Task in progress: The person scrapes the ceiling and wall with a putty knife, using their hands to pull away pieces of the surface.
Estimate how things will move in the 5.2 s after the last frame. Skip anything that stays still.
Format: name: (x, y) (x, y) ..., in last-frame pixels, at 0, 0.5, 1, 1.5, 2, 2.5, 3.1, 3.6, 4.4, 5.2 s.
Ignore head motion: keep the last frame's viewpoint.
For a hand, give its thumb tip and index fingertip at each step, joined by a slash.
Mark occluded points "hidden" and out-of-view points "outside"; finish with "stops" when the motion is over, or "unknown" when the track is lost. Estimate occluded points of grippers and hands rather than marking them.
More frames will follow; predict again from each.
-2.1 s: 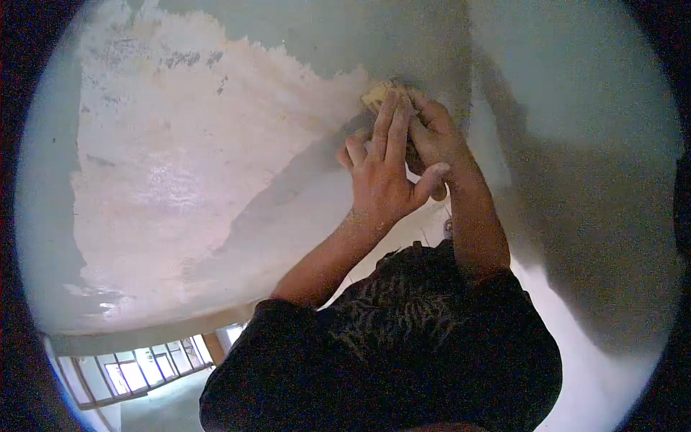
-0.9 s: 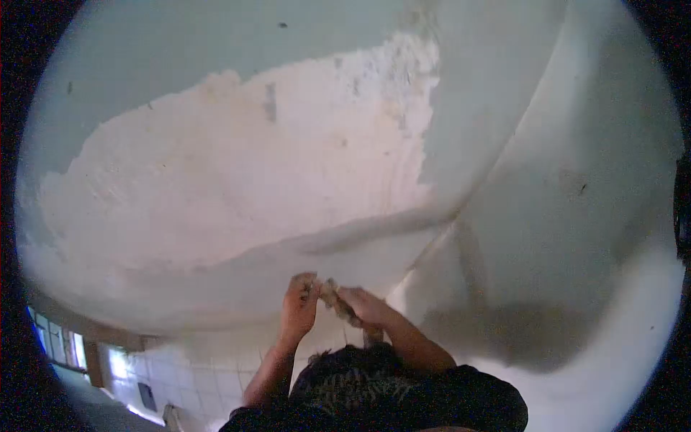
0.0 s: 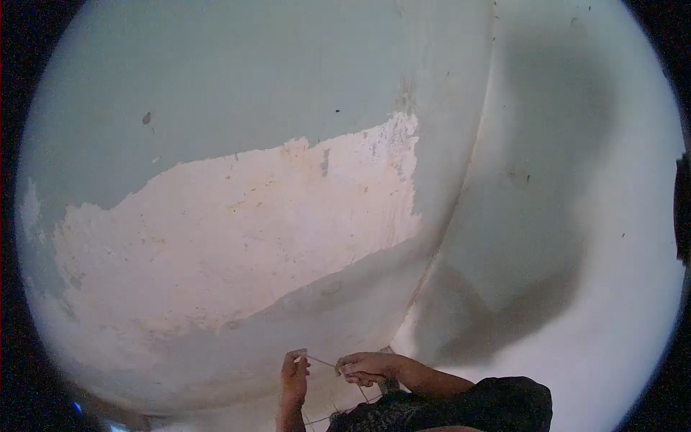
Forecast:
putty knife with wooden handle: (337, 368) (350, 313) (316, 322) (327, 314) (384, 282) (403, 261) (425, 271) (416, 264) (407, 288) (422, 238)
left hand: (302, 358)/(304, 355) (286, 368)/(283, 363) (259, 396)/(256, 390) (269, 393)/(266, 387) (345, 338)/(347, 330) (326, 284)/(328, 286) (347, 290)/(341, 286) (388, 299)/(382, 287) (372, 273)/(369, 270) (421, 241)/(419, 217)
right hand: (342, 368)/(337, 374) (349, 321)/(351, 313) (329, 337)/(328, 331) (336, 319)/(339, 321) (391, 288)/(389, 290) (406, 273)/(404, 274) (424, 276)/(414, 276) (423, 275)/(419, 278) (413, 294)/(407, 292) (413, 238)/(406, 235)

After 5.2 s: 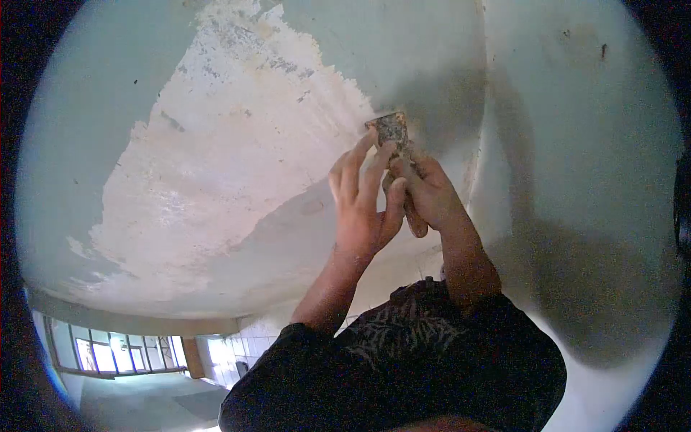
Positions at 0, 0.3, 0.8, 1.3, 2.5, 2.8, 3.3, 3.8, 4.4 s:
putty knife with wooden handle: (402, 170) (398, 173) (392, 158) (396, 154) (390, 141) (391, 142) (385, 148) (376, 151) (390, 150)
left hand: (393, 179)/(383, 142) (403, 179)/(383, 134) (407, 166)/(376, 122) (409, 166)/(376, 123) (405, 151)/(372, 109) (407, 152)/(374, 111) (396, 157)/(365, 116) (385, 159)/(353, 120) (403, 156)/(371, 116)
right hand: (392, 167)/(387, 159) (390, 148)/(383, 127) (389, 135)/(374, 124) (387, 132)/(377, 119) (386, 118)/(368, 112) (381, 130)/(369, 113) (377, 125)/(363, 117) (362, 131)/(353, 120) (384, 121)/(373, 113)

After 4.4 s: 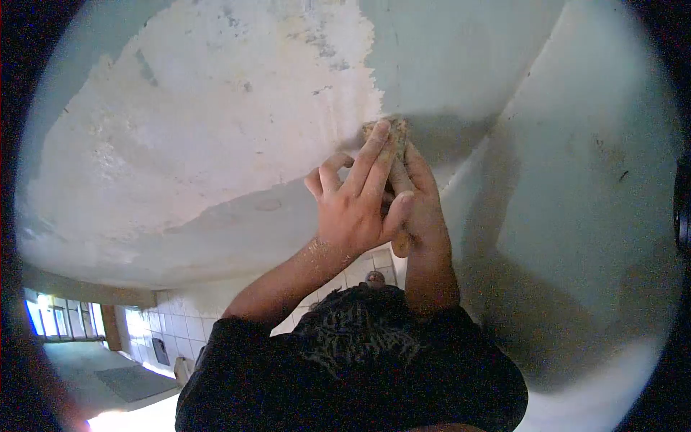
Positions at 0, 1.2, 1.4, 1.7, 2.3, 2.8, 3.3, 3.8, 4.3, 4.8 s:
putty knife with wooden handle: (393, 181) (386, 176) (384, 171) (394, 173) (390, 172) (381, 165) (383, 155) (365, 149) (360, 169) (353, 183)
left hand: (407, 193)/(388, 139) (396, 187)/(378, 130) (392, 186)/(374, 131) (403, 185)/(385, 129) (401, 181)/(381, 125) (399, 179)/(377, 116) (396, 169)/(371, 103) (372, 157)/(355, 101) (364, 179)/(346, 120) (358, 193)/(340, 138)
right hand: (398, 148)/(380, 130) (385, 140)/(374, 119) (383, 141)/(372, 123) (393, 142)/(384, 120) (389, 138)/(376, 121) (380, 130)/(367, 112) (380, 123)/(375, 98) (358, 117)/(350, 97) (351, 138)/(343, 109) (343, 156)/(336, 128)

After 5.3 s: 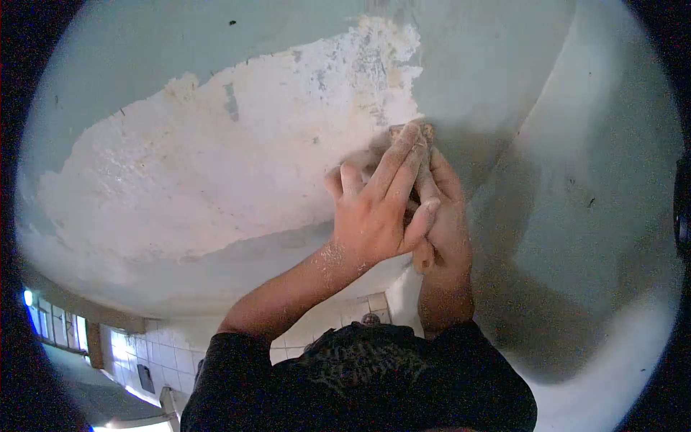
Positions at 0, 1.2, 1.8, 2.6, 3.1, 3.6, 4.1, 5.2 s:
putty knife with wooden handle: (417, 192) (440, 129) (431, 139) (420, 134) (432, 133) (395, 244) (392, 233) (412, 154)
left hand: (433, 197)/(415, 135) (450, 135)/(428, 70) (444, 136)/(423, 64) (431, 127)/(411, 55) (440, 126)/(425, 58) (351, 195)/(353, 171) (359, 184)/(357, 165) (460, 189)/(414, 112)
right hand: (422, 148)/(406, 126) (433, 86)/(417, 69) (425, 89)/(406, 74) (408, 81)/(395, 67) (419, 88)/(408, 62) (373, 231)/(369, 221) (387, 265)/(384, 250) (417, 192)/(383, 169)

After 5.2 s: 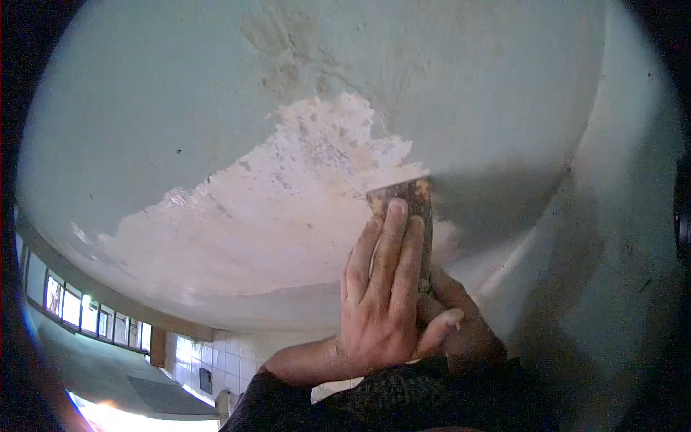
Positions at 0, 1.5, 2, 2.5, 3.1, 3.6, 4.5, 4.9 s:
putty knife with wooden handle: (416, 265) (422, 243) (424, 246) (421, 258) (422, 261) (418, 262) (431, 287) (432, 281)
left hand: (457, 309)/(413, 225) (462, 307)/(428, 201) (471, 308)/(428, 195) (469, 309)/(425, 197) (471, 315)/(421, 207) (461, 318)/(408, 212) (429, 312)/(411, 232) (241, 182)/(199, 137)
right hand: (416, 305)/(396, 267) (426, 250)/(411, 199) (408, 259)/(414, 172) (422, 263)/(411, 185) (418, 246)/(418, 187) (403, 237)/(397, 194) (434, 250)/(412, 259) (434, 248)/(427, 249)

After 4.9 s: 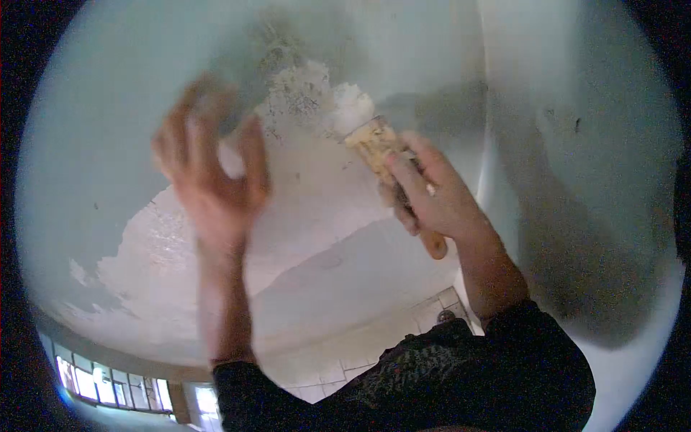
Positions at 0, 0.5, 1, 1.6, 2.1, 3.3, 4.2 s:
putty knife with wooden handle: (399, 184) (375, 165) (381, 162) (383, 150) (390, 140) (392, 135) (380, 127)
left hand: (250, 120)/(230, 84) (237, 49)/(187, 10) (237, 49)/(184, 16) (223, 56)/(176, 27) (228, 46)/(179, 22) (233, 53)/(182, 20) (237, 45)/(184, 19)
right hand: (391, 154)/(388, 162) (363, 129)/(361, 136) (367, 121)/(364, 127) (371, 112)/(371, 121) (371, 101)/(371, 112) (363, 89)/(368, 101) (350, 80)/(355, 92)

